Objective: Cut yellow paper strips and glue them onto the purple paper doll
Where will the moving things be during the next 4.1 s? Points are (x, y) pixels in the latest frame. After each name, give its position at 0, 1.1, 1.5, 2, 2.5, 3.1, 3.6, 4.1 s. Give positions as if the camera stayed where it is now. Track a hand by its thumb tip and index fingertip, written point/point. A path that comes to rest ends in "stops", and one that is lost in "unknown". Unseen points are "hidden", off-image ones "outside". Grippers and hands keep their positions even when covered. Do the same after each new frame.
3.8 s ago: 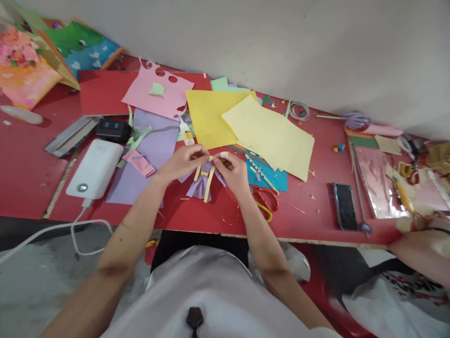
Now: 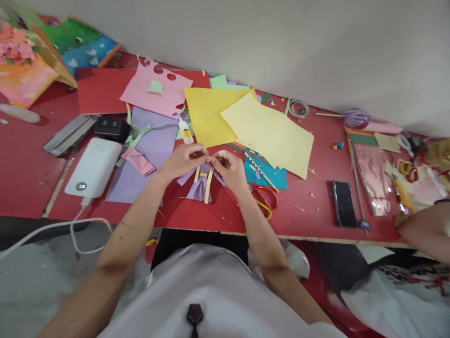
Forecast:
purple paper doll with yellow trim: (203, 180) (202, 178) (201, 177) (200, 187) (192, 190) (206, 188) (209, 189) (209, 188)
white glue bottle with yellow label: (186, 132) (186, 132) (186, 132) (187, 130) (209, 121) (244, 162) (245, 167) (246, 167)
left hand: (210, 158)/(208, 161) (209, 154)/(208, 159) (210, 157)/(208, 158) (201, 163)/(202, 166) (191, 164)/(193, 167) (206, 165)/(207, 168) (212, 168)/(211, 171) (211, 167)/(210, 170)
right hand: (212, 159)/(212, 161) (212, 157)/(212, 158) (216, 155)/(215, 156) (186, 134)/(193, 136) (210, 134)/(213, 133) (255, 159)/(241, 156) (250, 171)/(245, 162) (251, 170)/(243, 159)

